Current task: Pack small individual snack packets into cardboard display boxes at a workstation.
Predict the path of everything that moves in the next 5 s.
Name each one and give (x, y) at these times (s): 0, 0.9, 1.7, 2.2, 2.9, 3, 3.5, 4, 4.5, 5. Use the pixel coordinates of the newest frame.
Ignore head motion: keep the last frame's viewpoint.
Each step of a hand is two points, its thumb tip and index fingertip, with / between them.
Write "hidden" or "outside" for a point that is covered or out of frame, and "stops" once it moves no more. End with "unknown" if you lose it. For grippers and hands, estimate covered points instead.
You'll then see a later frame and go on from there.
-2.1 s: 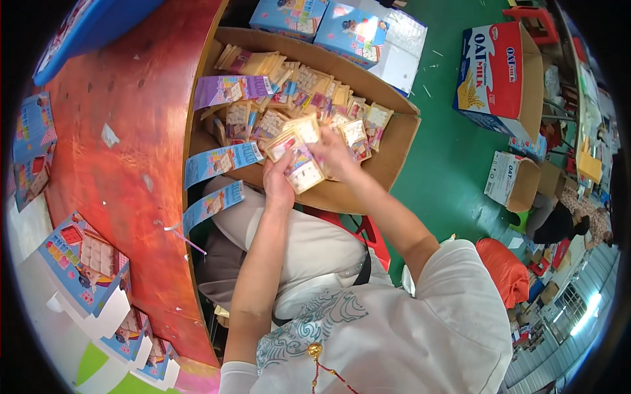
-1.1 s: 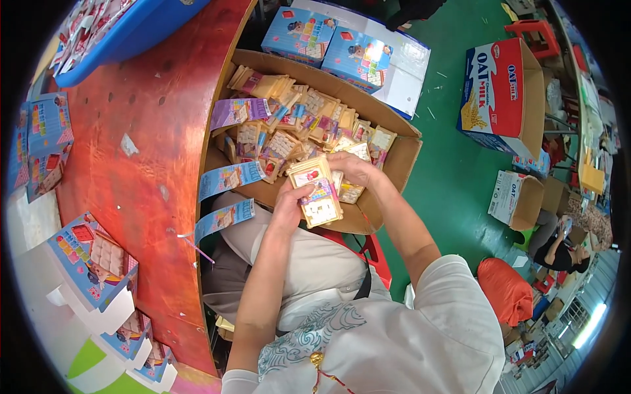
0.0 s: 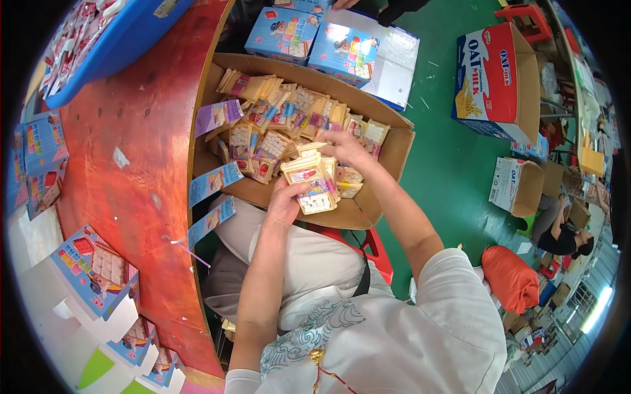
stack of yellow snack packets: (311, 183) (301, 192) (315, 266) (250, 331) (192, 353) (183, 351) stops
yellow snack tray with loose pink label: hidden hidden (311, 204) (271, 274) (247, 304) (237, 314) (205, 327) (211, 322) (250, 315) (246, 322)
left hand: (305, 184)/(304, 166) (283, 191)/(290, 175) (312, 288)/(294, 253) (251, 352)/(231, 323) (185, 356)/(170, 345) (173, 352)/(159, 344) (219, 369)/(204, 344) (223, 335)/(217, 322) (232, 359)/(212, 317) (230, 323)/(229, 310)
right hand: (319, 152)/(316, 145) (316, 168)/(303, 160) (324, 209)/(307, 198) (270, 263)/(261, 259) (240, 296)/(233, 292) (230, 306)/(223, 302) (197, 322)/(191, 318) (206, 319)/(202, 312) (243, 315)/(239, 307) (233, 312)/(226, 305)

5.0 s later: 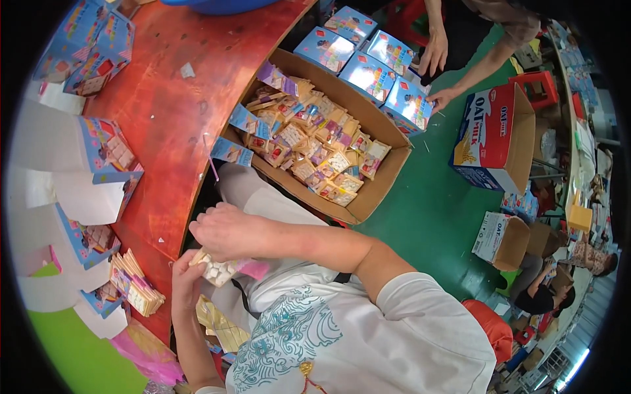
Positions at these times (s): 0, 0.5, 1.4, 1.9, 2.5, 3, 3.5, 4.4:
yellow snack tray with loose pink label: (221, 266) (158, 253) (151, 235) (152, 234) (162, 221) (161, 223) (158, 218) (160, 214)
left hand: (204, 264)/(207, 253) (153, 279)/(153, 262) (161, 264)/(138, 255) (173, 257)/(140, 258) (193, 243)/(155, 236) (193, 242)/(158, 233) (181, 231)/(151, 222) (177, 227)/(154, 218)
right hand: (213, 246)/(210, 237) (318, 173)/(323, 168) (246, 198)/(229, 186) (178, 224)/(155, 196) (176, 198)/(173, 193) (159, 200)/(156, 198) (164, 188)/(157, 171) (114, 221)/(105, 221)

